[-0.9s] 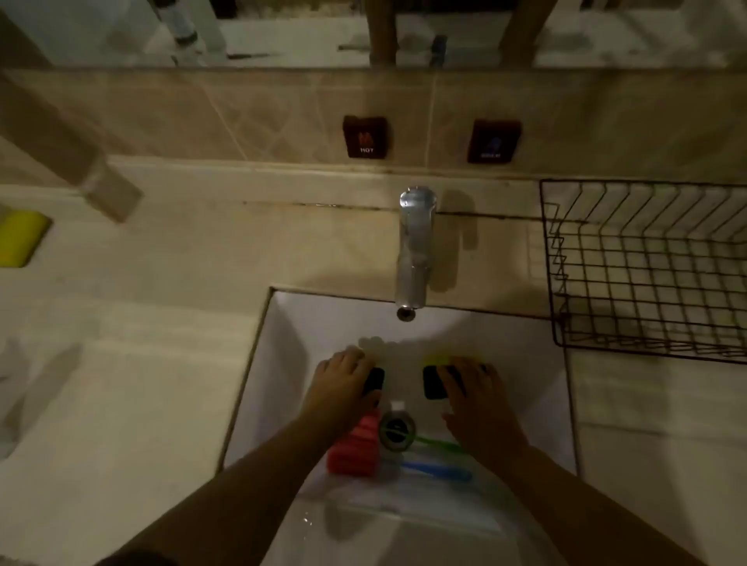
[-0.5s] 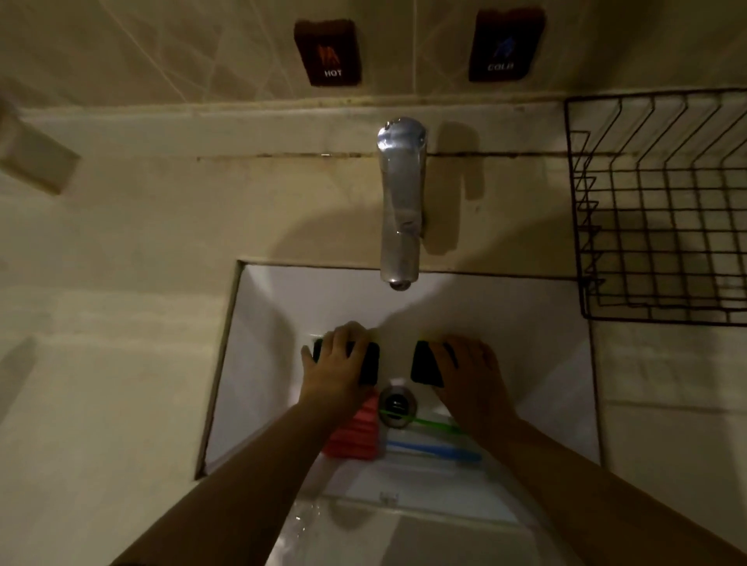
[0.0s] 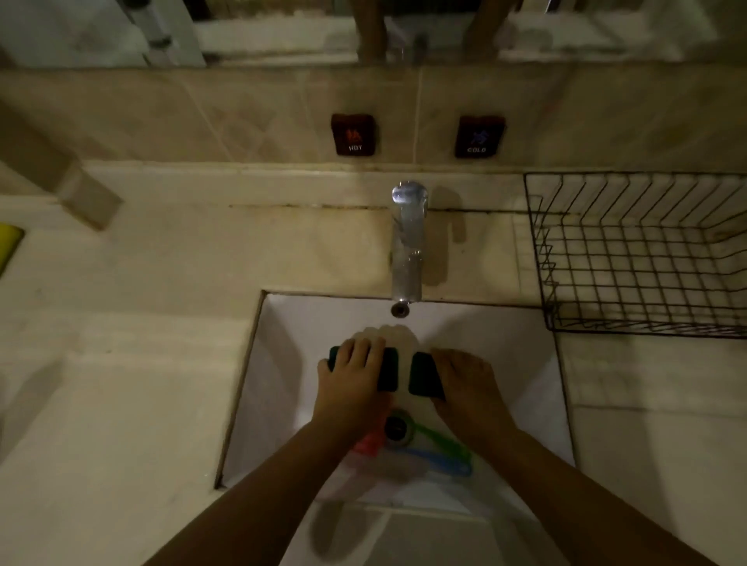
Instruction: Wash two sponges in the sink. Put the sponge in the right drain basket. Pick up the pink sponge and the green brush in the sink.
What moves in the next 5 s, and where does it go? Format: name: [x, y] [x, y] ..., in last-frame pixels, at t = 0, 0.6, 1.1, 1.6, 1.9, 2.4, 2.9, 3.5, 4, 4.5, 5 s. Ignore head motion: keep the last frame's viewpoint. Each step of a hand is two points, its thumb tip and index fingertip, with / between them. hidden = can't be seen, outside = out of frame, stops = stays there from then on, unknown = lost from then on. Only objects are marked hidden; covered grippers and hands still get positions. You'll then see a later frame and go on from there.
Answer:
green and yellow sponge: [364, 369] [366, 364] [490, 342] [602, 269] [581, 247] [560, 237] [561, 237] [569, 231] [567, 238] stops
green and yellow sponge: [442, 376] [478, 368] [596, 363] [671, 287] [649, 258] [627, 245] [628, 243] [635, 238] [639, 241] stops
left hand: [393, 394]/[379, 342] [396, 413]/[391, 325] [540, 399]/[532, 309] [619, 292]/[636, 235] [595, 261]/[612, 214] [562, 243]/[584, 206] [564, 246]/[580, 218] [567, 249]/[584, 219] [527, 290]/[540, 245] [432, 374]/[438, 315] [376, 455]/[381, 427]
right hand: [440, 400]/[434, 361] [460, 408]/[455, 333] [590, 405]/[585, 319] [678, 304]/[664, 255] [653, 272]/[643, 227] [618, 261]/[615, 218] [626, 257]/[622, 221] [628, 261]/[622, 228] [584, 301]/[580, 277] [488, 384]/[498, 339] [422, 457]/[424, 422]

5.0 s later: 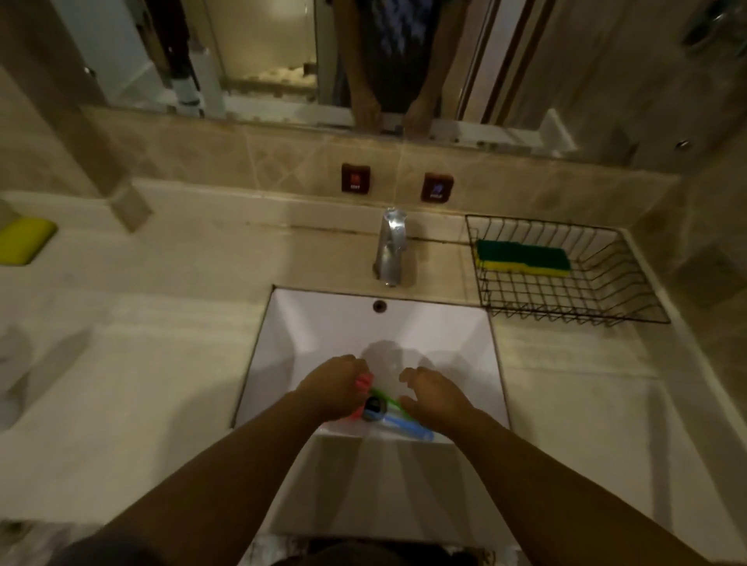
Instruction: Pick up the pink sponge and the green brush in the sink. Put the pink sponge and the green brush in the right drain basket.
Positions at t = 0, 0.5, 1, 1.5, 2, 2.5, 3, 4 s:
green-handled pink sponge brush: [383, 397] [387, 394] [380, 397] [389, 368] [409, 294] [452, 261] [528, 259] [523, 285]
blue-handled pink sponge brush: [381, 417] [381, 417] [374, 405] [385, 395] [407, 319] [457, 279] [548, 260] [542, 285]
left hand: [366, 391]/[370, 375] [380, 405]/[385, 406] [376, 425]/[376, 414] [390, 399]/[384, 403] [423, 317]/[416, 327] [465, 280]/[463, 290] [553, 271]/[551, 271] [529, 293]/[531, 296]
right hand: [400, 396]/[401, 374] [408, 407]/[408, 402] [395, 400]/[398, 403] [413, 371]/[407, 372] [436, 294]/[436, 304] [477, 265]/[482, 276] [545, 260]/[556, 265] [542, 281]/[542, 284]

